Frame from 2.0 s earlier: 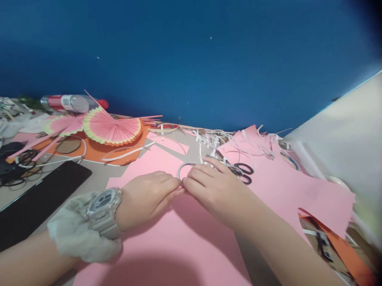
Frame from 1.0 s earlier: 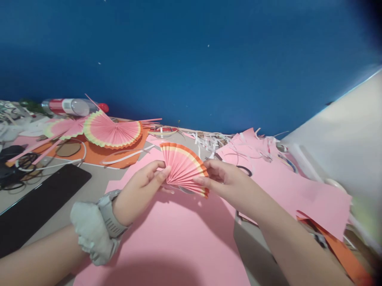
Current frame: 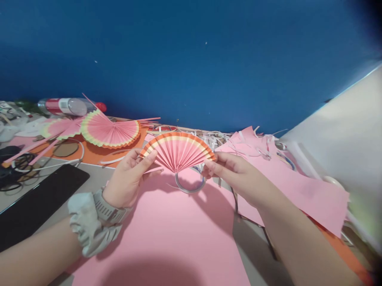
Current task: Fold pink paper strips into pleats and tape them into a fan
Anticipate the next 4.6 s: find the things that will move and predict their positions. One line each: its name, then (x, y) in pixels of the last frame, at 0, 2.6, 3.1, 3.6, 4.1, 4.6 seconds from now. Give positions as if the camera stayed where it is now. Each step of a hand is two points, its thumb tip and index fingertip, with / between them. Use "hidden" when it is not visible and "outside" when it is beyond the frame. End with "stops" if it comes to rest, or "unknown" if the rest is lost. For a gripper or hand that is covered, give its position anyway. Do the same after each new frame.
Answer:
pink pleated paper fan with orange rim: (178, 150) (176, 156) (181, 166) (172, 153) (190, 144) (196, 143)
thin tape roll: (190, 180) (254, 149) (262, 159) stops
left hand: (158, 151)/(154, 155) (155, 155)/(158, 151) (163, 161)/(161, 156) (151, 153)/(151, 151) (149, 154)/(146, 144) (138, 201)/(142, 175)
right hand: (204, 161)/(205, 170) (255, 152)/(262, 161) (210, 160)/(207, 156) (191, 164)/(195, 167) (192, 164)/(202, 148) (174, 187)/(175, 169)

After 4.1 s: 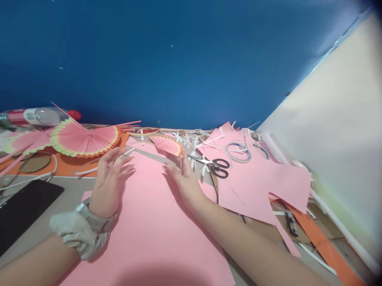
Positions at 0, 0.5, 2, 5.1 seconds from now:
large pink paper sheet: (152, 218) (152, 218) (158, 187) hidden
left hand: (123, 159)/(120, 149) (116, 209)/(120, 181) unknown
right hand: (169, 164)/(181, 148) (154, 189)/(154, 171) (206, 148)/(207, 152) unknown

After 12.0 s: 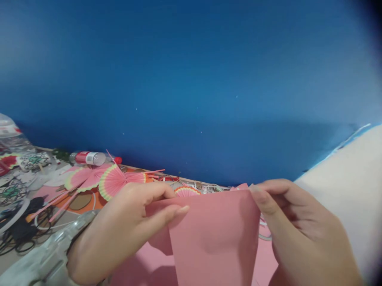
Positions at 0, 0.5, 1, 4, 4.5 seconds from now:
large pink paper sheet: (212, 237) (209, 233) (208, 234) (129, 279) hidden
left hand: (182, 207)/(173, 220) (177, 202)/(169, 218) (176, 196)/(157, 215) unknown

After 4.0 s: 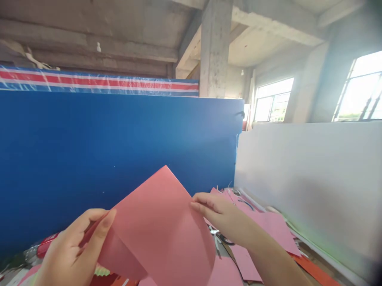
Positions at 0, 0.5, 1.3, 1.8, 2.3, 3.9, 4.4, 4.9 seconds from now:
large pink paper sheet: (164, 230) (126, 265) (145, 236) (154, 227) (159, 221) (196, 256) (188, 257) (195, 260)
right hand: (192, 198)/(203, 217) (173, 217)/(187, 238) (190, 203)/(208, 220) (189, 199)/(201, 214) (194, 205)/(201, 220) (218, 229)/(209, 244) (196, 231)/(185, 229) (210, 231)/(211, 246)

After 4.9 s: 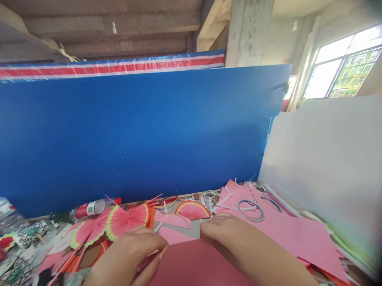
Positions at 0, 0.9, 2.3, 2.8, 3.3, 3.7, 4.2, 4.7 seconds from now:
large pink paper sheet: (194, 266) (195, 257) (140, 245) (161, 251) (188, 258) (188, 250) (189, 254) (186, 260)
left hand: (160, 251)/(166, 259) (164, 228)/(166, 239) unknown
right hand: (217, 236)/(215, 254) (218, 222)/(209, 231) (193, 220)/(191, 230) (189, 221)/(179, 206) (195, 217)/(184, 220) (192, 219)/(183, 223) (189, 224)/(185, 227) (189, 227)/(184, 229)

